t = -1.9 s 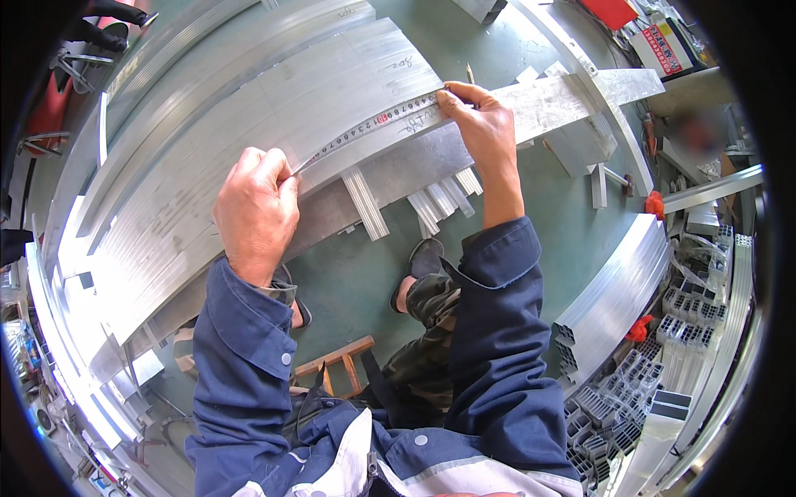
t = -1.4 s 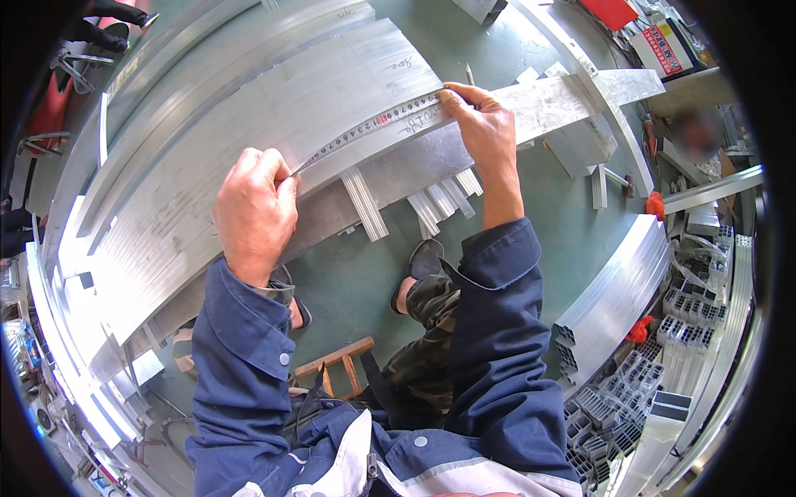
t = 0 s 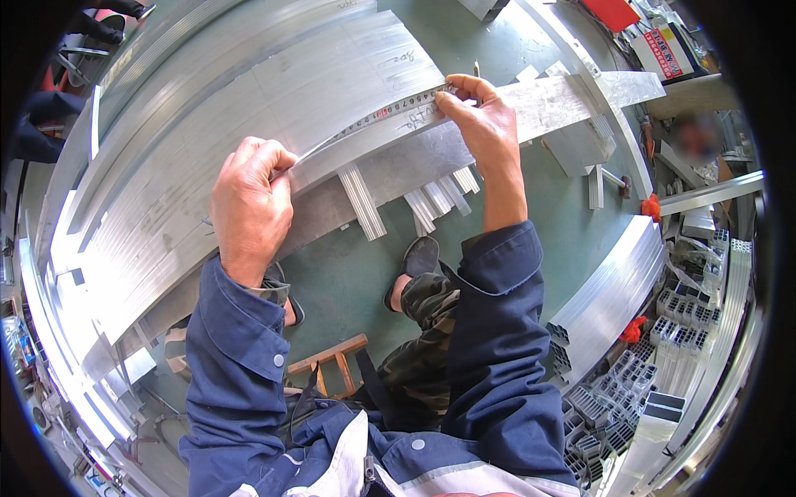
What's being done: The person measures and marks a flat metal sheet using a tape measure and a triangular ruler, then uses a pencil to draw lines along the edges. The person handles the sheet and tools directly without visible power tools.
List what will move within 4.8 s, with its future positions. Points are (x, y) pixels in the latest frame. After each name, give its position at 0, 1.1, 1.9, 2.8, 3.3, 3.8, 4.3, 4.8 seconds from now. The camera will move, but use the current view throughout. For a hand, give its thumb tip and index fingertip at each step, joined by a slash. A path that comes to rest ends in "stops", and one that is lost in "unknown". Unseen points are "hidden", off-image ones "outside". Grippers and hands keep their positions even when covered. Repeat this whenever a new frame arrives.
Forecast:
red tape measure: (377, 116) (379, 116) (402, 131) (472, 99) (485, 111) (502, 110) hidden hidden
pencil: (478, 71) (476, 70) (499, 60) (479, 111) (470, 131) (546, 101) (366, 45) (165, 65)
flat bunch of aluminum profiles: (199, 73) (199, 73) (199, 73) (199, 73) (199, 73) (199, 73) (199, 73) (121, 141)
left hand: (280, 173)/(284, 164) (280, 170)/(284, 161) (333, 162)/(297, 155) (397, 70)/(386, 70) (350, 205)/(346, 194) (234, 268)/(227, 256) (246, 292)/(244, 276) (222, 249)/(253, 236)
right hand: (438, 94)/(446, 80) (437, 93)/(446, 80) (444, 77)/(465, 59) (478, 96)/(482, 69) (493, 97)/(501, 90) (509, 99)/(526, 96) (268, 68)/(259, 15) (197, 110)/(168, 71)

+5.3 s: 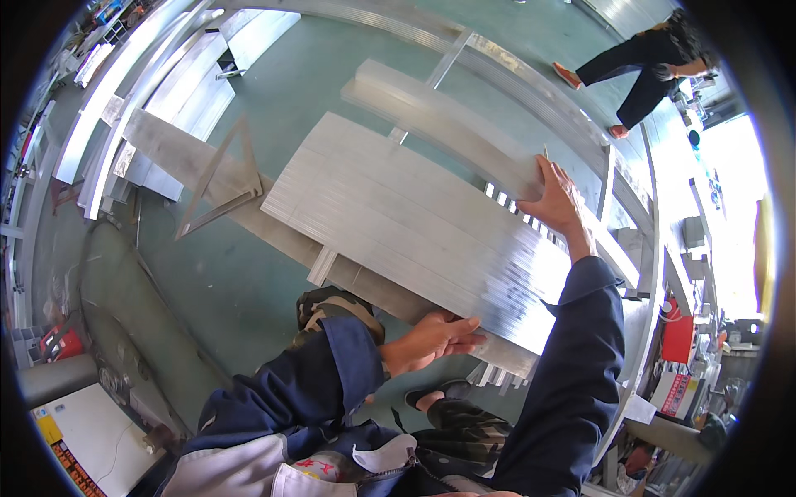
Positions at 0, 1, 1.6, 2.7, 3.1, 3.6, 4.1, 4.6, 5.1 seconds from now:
pencil: (546, 154) (520, 219) (520, 186) hidden hidden hidden (535, 167) (586, 291) (550, 447)
thick bundle of ribbed aluminum profiles: (417, 221) (437, 222) (436, 220) (432, 230) (427, 224) (487, 215) (522, 217) (554, 301) (530, 452)
flat bunch of aluminum profiles: (491, 137) (516, 155) stops
left hand: (476, 317)/(481, 316) (321, 119)/(316, 129) (337, 109)/(332, 115) (314, 142)/(309, 154) (302, 134)/(297, 151) (246, 88)/(256, 90) (220, 25)/(211, 53) (286, 49)/(278, 56) (497, 246)/(497, 229)
right hand: (523, 204)/(539, 157) (495, 255)/(506, 223) (481, 239)/(507, 188) (472, 279)/(497, 223) (461, 280)/(494, 211) (448, 256)/(470, 216) (457, 240)/(487, 197) (503, 335)/(550, 312) (515, 469)/(561, 472)

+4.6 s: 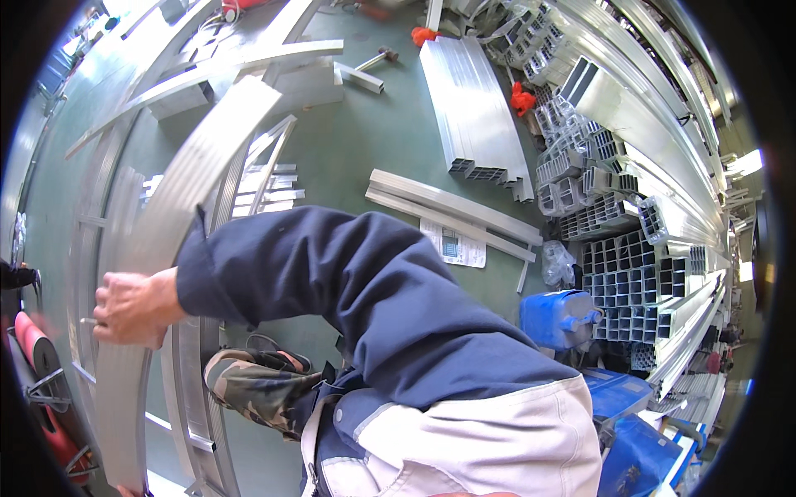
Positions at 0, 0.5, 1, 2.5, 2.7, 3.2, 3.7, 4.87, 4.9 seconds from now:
pencil: (90, 322) (236, 186) (383, 112) hidden hidden (279, 128) hidden hidden hidden
thick bundle of ribbed aluminum profiles: (147, 255) (261, 196) (375, 146) (454, 128) (452, 130) hidden hidden hidden hidden
single aluminum profile: (116, 322) (116, 322) (116, 322) (116, 322) (116, 322) (116, 322) (116, 322) (162, 369) (162, 368)
left hand: (126, 486)/(133, 487) (115, 376)/(117, 363) (227, 216)/(218, 209) (338, 267)/(328, 260) (339, 277)/(328, 270) (252, 317)/(234, 308) (232, 365)/(224, 365) (185, 459)/(184, 477) (185, 460)/(185, 478)
right hand: (148, 339)/(116, 324) (270, 216)/(225, 179) (395, 158)/(379, 119) (458, 152)/(467, 129) (442, 190)/(443, 174) (294, 151)/(275, 137) (113, 279)/(93, 276) (156, 318)/(150, 316) (154, 319)/(151, 316)

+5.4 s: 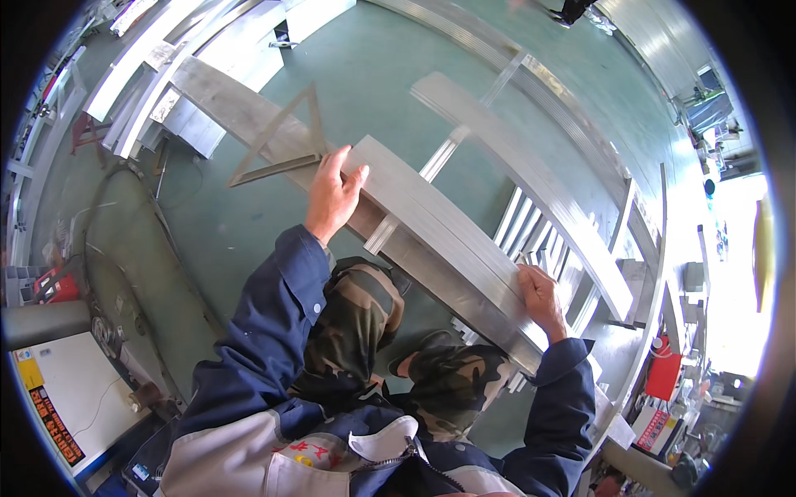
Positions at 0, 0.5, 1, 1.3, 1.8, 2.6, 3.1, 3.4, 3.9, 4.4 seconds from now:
metal triangular ruler: (286, 143) (286, 143) (286, 143) (286, 143) (286, 143) (286, 143) (286, 143) (286, 143) (286, 148) (295, 122)
flat bunch of aluminum profiles: (537, 178) (537, 178) (537, 178) (530, 175) (501, 197) (477, 209) (476, 212) (478, 210) (486, 210) (490, 212)
left hand: (364, 166)/(347, 147) (364, 167)/(348, 148) (363, 167)/(345, 146) (366, 167)/(349, 146) (362, 166)/(346, 147) (364, 167)/(347, 147) (378, 135)/(376, 115) (377, 138)/(379, 116) (270, 183)/(283, 163) (273, 124)/(281, 122)
right hand: (520, 273)/(518, 268) (521, 274)/(518, 269) (546, 246)/(563, 212) (543, 218)/(568, 181) (533, 264)/(550, 228) (539, 252)/(539, 240) (540, 245)/(537, 242) (539, 245)/(537, 242) (527, 247)/(542, 230) (530, 250)/(543, 233)

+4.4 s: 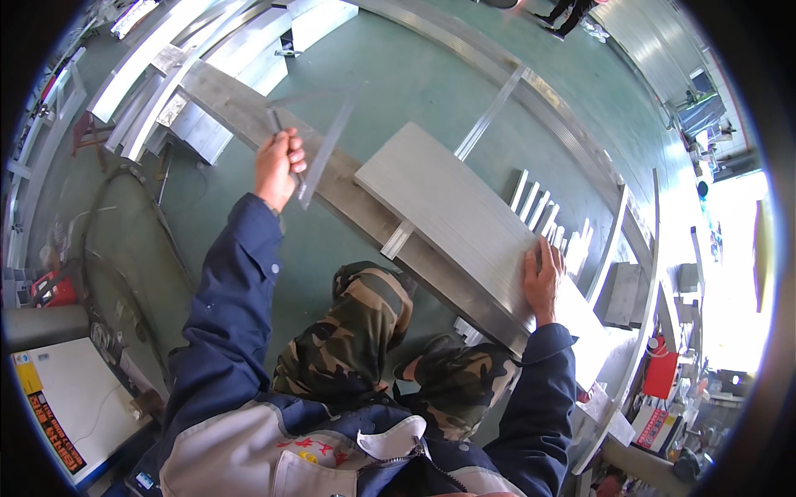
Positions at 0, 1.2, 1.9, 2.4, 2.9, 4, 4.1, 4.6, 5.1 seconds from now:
metal triangular ruler: (311, 130) (364, 135) (363, 135) (362, 135) (363, 134) (361, 134) (361, 134) (356, 130) (377, 124)
left hand: (286, 132)/(294, 130) (336, 128)/(347, 130) (339, 127)/(351, 132) (339, 126)/(351, 132) (339, 127)/(351, 131) (340, 126)/(352, 130) (340, 126)/(353, 131) (342, 133)/(355, 140) (364, 182)/(369, 167)
right hand: (530, 253)/(542, 237) (522, 261)/(548, 236) (491, 248)/(523, 217) (510, 213)/(535, 189) (496, 204)/(518, 180) (490, 203)/(508, 181) (491, 202)/(509, 180) (503, 214)/(517, 193) (496, 204)/(514, 185)

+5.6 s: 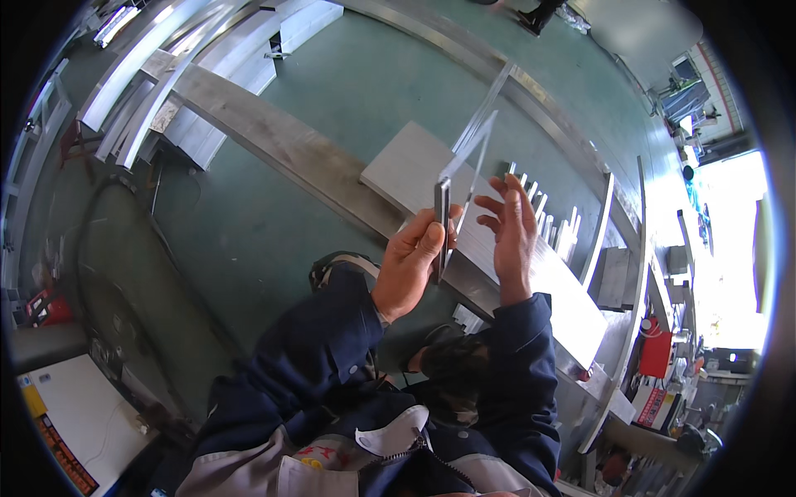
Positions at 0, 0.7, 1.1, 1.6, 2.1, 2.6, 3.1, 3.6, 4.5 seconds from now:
metal triangular ruler: (461, 186) (459, 203) (443, 203) (435, 202) stops
left hand: (437, 227)/(455, 209) (434, 224)/(446, 232) (425, 223)/(428, 245) (421, 226)/(424, 250) (417, 224)/(422, 245) (416, 221)/(427, 231) (419, 219)/(430, 231) stops
right hand: (511, 192)/(508, 175) (477, 180)/(489, 154) (458, 178)/(464, 153) (452, 180)/(456, 155) (455, 186)/(459, 161) (456, 185)/(461, 162) (456, 183)/(462, 162) (456, 174)/(459, 136) (463, 177)/(457, 150)

